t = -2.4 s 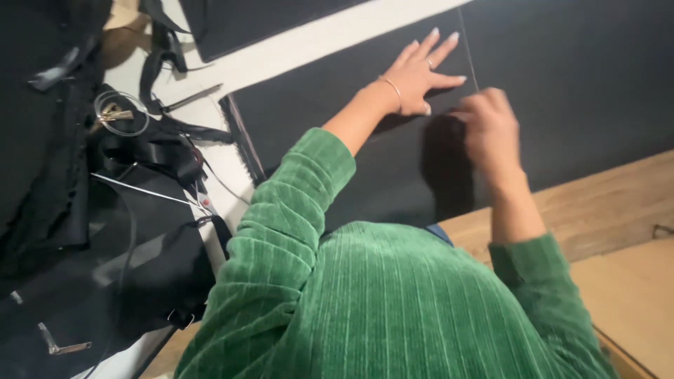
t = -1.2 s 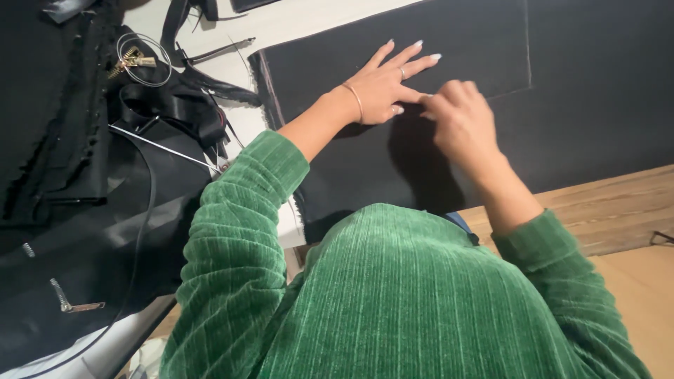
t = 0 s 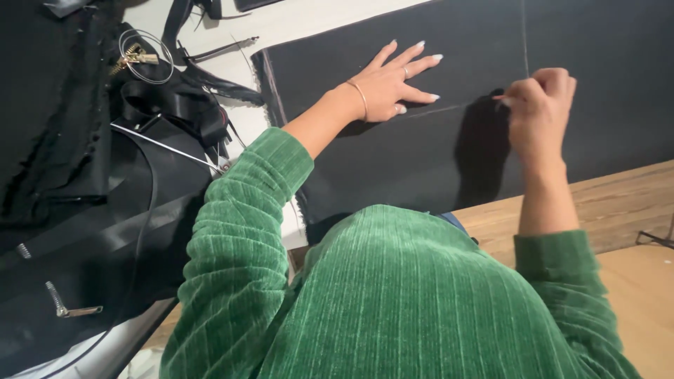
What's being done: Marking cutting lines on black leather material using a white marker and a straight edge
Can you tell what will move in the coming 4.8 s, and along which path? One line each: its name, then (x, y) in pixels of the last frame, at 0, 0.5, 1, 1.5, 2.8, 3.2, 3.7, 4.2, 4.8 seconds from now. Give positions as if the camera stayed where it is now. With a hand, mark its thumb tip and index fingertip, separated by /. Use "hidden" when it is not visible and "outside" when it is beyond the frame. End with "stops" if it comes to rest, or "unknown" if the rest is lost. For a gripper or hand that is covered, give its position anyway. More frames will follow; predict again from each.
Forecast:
small red tailor's chalk: (497, 98) (444, 110) (493, 99) (459, 107) (438, 128) (446, 109) (432, 106) (397, 123) (433, 118)
left hand: (401, 108)/(434, 100) (401, 108)/(433, 101) (400, 106)/(434, 100) (399, 108)/(433, 101) (399, 108)/(432, 102) (399, 108)/(433, 101) (396, 107)/(432, 103) (399, 107)/(421, 107) (349, 110)/(382, 97)
right hand: (502, 90)/(507, 92) (447, 106)/(458, 106) (499, 97)/(509, 101) (463, 101)/(469, 105) (457, 130)/(444, 126) (451, 105)/(457, 108) (433, 104)/(435, 105) (404, 115)/(409, 119) (441, 115)/(445, 116)

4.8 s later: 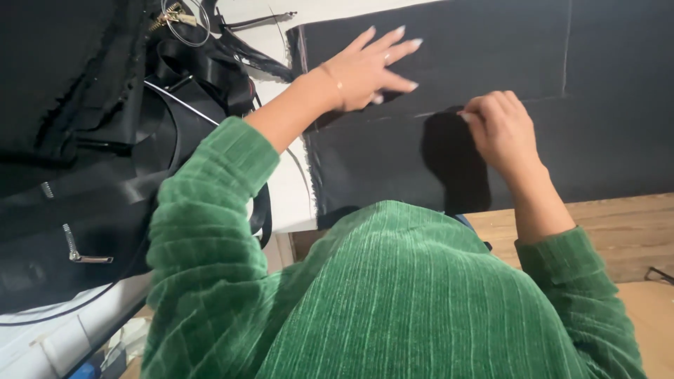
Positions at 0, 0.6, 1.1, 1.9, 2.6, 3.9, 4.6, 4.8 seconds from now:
small red tailor's chalk: (460, 113) (429, 113) (384, 119) (440, 113) (377, 129) (446, 115) (366, 123) (403, 119)
left hand: (376, 96)/(411, 86) (345, 103)/(389, 104) (344, 112)/(388, 104) (342, 112)/(386, 104) (343, 114)/(387, 105) (342, 111)/(386, 104) (345, 111)/(377, 110) (346, 112)/(387, 105)
right hand: (469, 110)/(472, 111) (431, 112)/(445, 111) (386, 115)/(402, 117) (440, 110)/(450, 111) (383, 124)/(390, 122) (449, 114)/(460, 115) (373, 119)/(381, 116) (404, 117)/(416, 118)

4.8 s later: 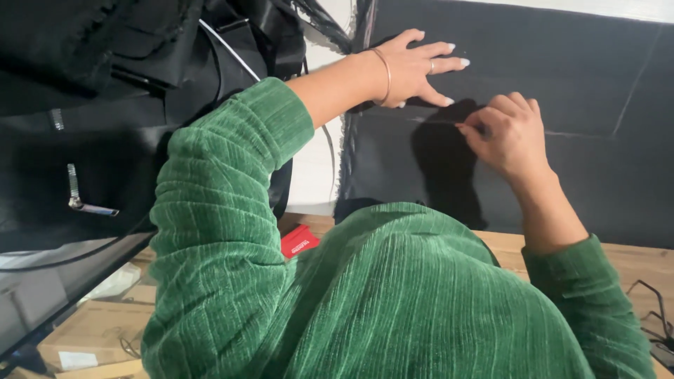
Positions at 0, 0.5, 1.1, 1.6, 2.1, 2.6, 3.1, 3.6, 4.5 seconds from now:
small red tailor's chalk: (459, 125) (414, 119) (434, 118) (452, 121) (401, 116) (351, 114) (574, 183) (596, 192) (643, 220)
black rectangular leather template piece: (501, 67) (501, 67) (501, 67) (501, 67) (501, 67) (501, 67) (501, 67) (501, 67) (480, 58)
left hand: (400, 102)/(445, 106) (399, 97)/(428, 107) (401, 97)/(439, 106) (400, 101)/(443, 105) (398, 94)/(449, 105) (398, 91)/(452, 95) (400, 90)/(460, 85) (414, 92)/(457, 91) (414, 89)/(378, 75)
right hand: (460, 124)/(474, 128) (424, 115)/(432, 115) (436, 117)/(448, 119) (455, 120)/(467, 122) (408, 114)/(413, 115) (361, 114)/(368, 115) (579, 189)/(584, 192) (600, 198)/(603, 201) (649, 222)/(652, 224)

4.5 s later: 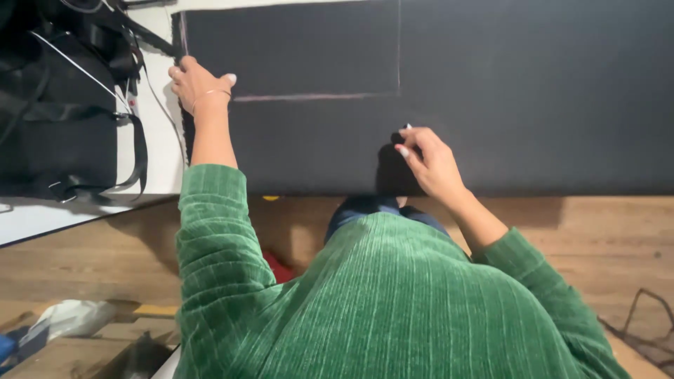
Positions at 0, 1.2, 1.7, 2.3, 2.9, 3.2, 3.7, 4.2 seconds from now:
small red tailor's chalk: (399, 147) (493, 94) (545, 98) (488, 116) hidden hidden hidden hidden
black rectangular leather template piece: (293, 51) (383, 50) (504, 56) (512, 46) (528, 55) (525, 55) (518, 51) (517, 47)
left hand: (231, 76)/(192, 65) (321, 58)/(307, 46) (434, 84)/(421, 58) (418, 144)/(428, 104) (469, 146)/(477, 96) (465, 138)/(474, 92) (461, 134)/(470, 92) (462, 131)/(469, 87)
right hand: (403, 148)/(408, 150) (495, 96)/(494, 99) (544, 102)/(549, 104) (497, 119)/(495, 118) (652, 94)/(668, 92) (621, 56)/(663, 63) (620, 58)/(617, 63) (617, 53)/(614, 56)

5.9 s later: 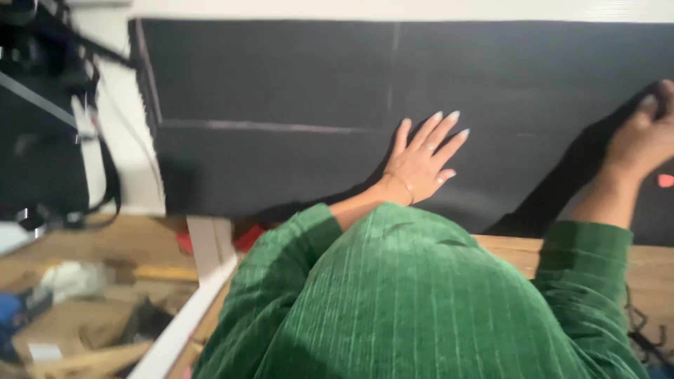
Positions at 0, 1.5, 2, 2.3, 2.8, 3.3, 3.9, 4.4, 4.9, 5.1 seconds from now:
small red tailor's chalk: (666, 180) (666, 180) (666, 180) (666, 180) (666, 180) (666, 180) (666, 180) (666, 178) (668, 142) (659, 137)
left hand: (448, 172)/(464, 131) (448, 173)/(464, 132) (447, 172)/(462, 132) (446, 171)/(462, 131) (454, 176)/(465, 138) (470, 162)/(481, 124) (638, 101)/outside (650, 105)/outside (664, 127)/outside (659, 133)/outside

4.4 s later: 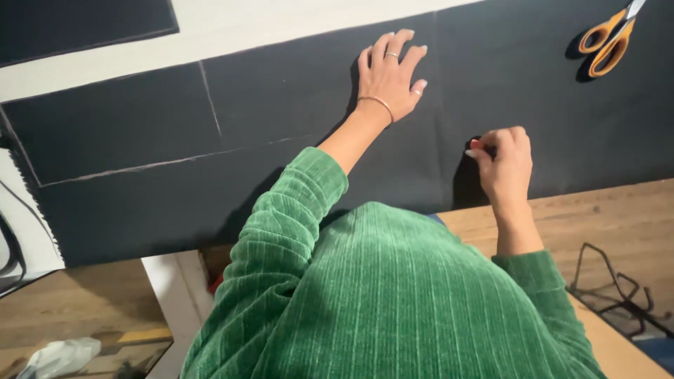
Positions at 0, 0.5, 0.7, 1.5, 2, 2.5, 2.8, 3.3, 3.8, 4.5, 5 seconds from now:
small red tailor's chalk: (476, 144) (453, 114) (445, 111) (444, 101) (440, 57) (480, 88) (507, 108) (435, 130) (446, 125) (447, 117) (442, 113)
left hand: (419, 86)/(421, 52) (432, 101)/(428, 35) (431, 107)/(428, 35) (432, 108)/(426, 33) (431, 108)/(427, 32) (432, 107)/(427, 32) (434, 110)/(429, 33) (421, 111)/(428, 39) (370, 110)/(402, 102) (366, 114)/(413, 104) (362, 106)/(431, 99)
right hand: (472, 150)/(483, 144) (452, 116)/(456, 110) (450, 113)/(447, 107) (450, 99)/(449, 98) (447, 52)/(446, 52) outside (513, 98)/(524, 100) (443, 136)/(439, 131) (446, 130)/(448, 129) (452, 109)/(444, 107) (446, 101)/(439, 103)

